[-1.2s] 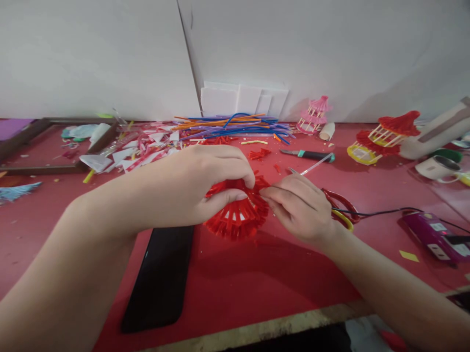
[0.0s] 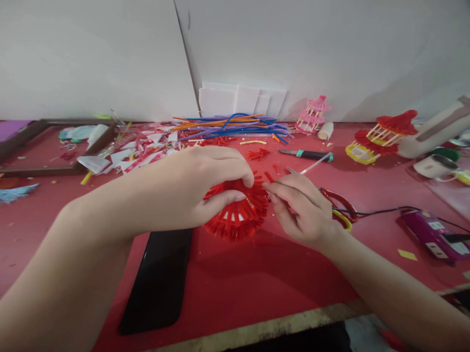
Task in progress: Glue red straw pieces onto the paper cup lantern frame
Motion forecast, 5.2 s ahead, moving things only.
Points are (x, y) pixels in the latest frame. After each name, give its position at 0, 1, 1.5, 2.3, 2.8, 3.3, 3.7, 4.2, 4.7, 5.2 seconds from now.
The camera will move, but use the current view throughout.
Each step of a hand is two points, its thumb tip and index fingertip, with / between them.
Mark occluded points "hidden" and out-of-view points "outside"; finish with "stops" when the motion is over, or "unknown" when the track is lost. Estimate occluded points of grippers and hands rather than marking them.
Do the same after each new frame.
short red straw piece: (268, 179) (259, 185) (258, 187) (252, 203) (251, 203) (250, 202) (250, 200) hidden hidden hidden
left hand: (239, 191)/(246, 192) (246, 172)/(252, 193) (237, 164)/(249, 192) (245, 183)/(248, 154) (246, 186)/(250, 168) (247, 184)/(247, 170) (248, 176)/(252, 173) (252, 185)/(263, 180) (251, 177)/(247, 170) (248, 184)/(247, 181)
right hand: (276, 198)/(261, 192) (256, 197)/(262, 198) (274, 198)/(264, 204) (265, 211)/(261, 224) (266, 209)/(256, 216) (270, 209)/(255, 215) (269, 211)/(256, 216) (271, 208)/(263, 208) (265, 213)/(259, 219) (268, 212)/(259, 218)

